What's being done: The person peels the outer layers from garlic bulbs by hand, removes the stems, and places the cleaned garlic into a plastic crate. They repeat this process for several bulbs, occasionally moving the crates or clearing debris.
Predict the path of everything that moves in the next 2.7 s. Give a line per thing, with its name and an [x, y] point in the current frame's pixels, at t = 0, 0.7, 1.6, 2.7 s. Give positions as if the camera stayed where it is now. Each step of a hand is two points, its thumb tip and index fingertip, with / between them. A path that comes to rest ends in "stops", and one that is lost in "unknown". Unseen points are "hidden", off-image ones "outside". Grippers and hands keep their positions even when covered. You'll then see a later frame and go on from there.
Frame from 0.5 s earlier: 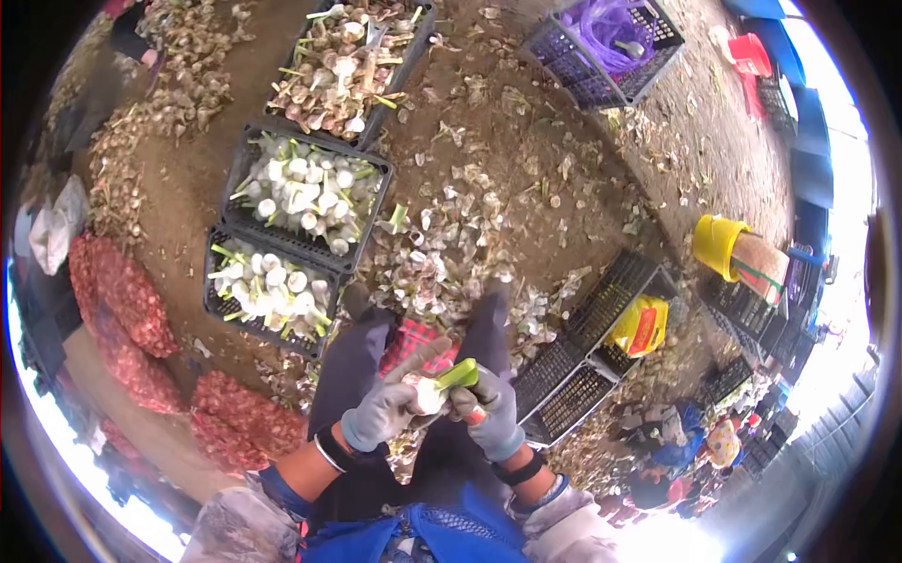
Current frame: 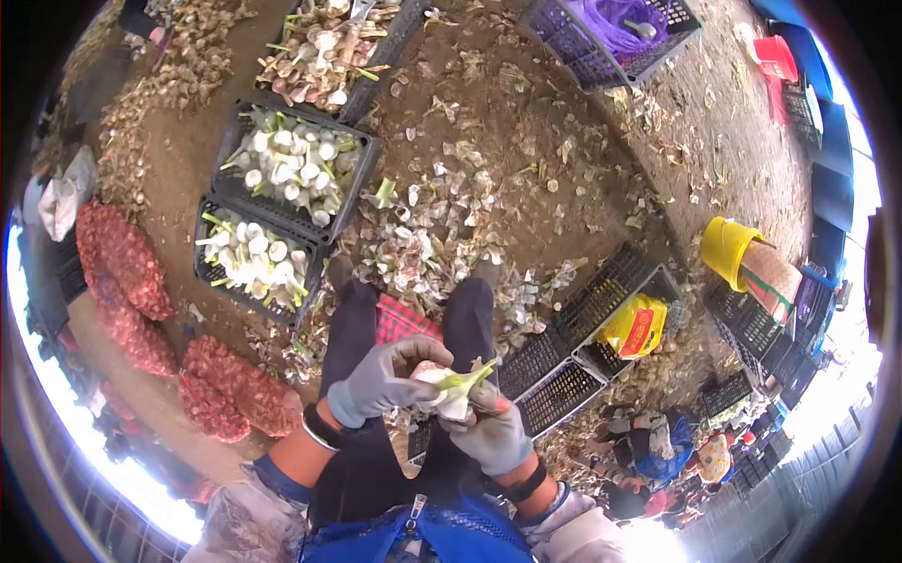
garlic bulb with green stem: [440, 384] [403, 400] [333, 397] hidden
strip of garlic peel: [457, 403] [485, 344] hidden hidden
left hand: [435, 391]/[444, 359] [394, 418]/[409, 369] [294, 399]/[309, 383] [194, 262]/[182, 253]
right hand: [486, 388]/[452, 375] [500, 367]/[500, 339] [387, 385]/[393, 379] [304, 285]/[314, 286]

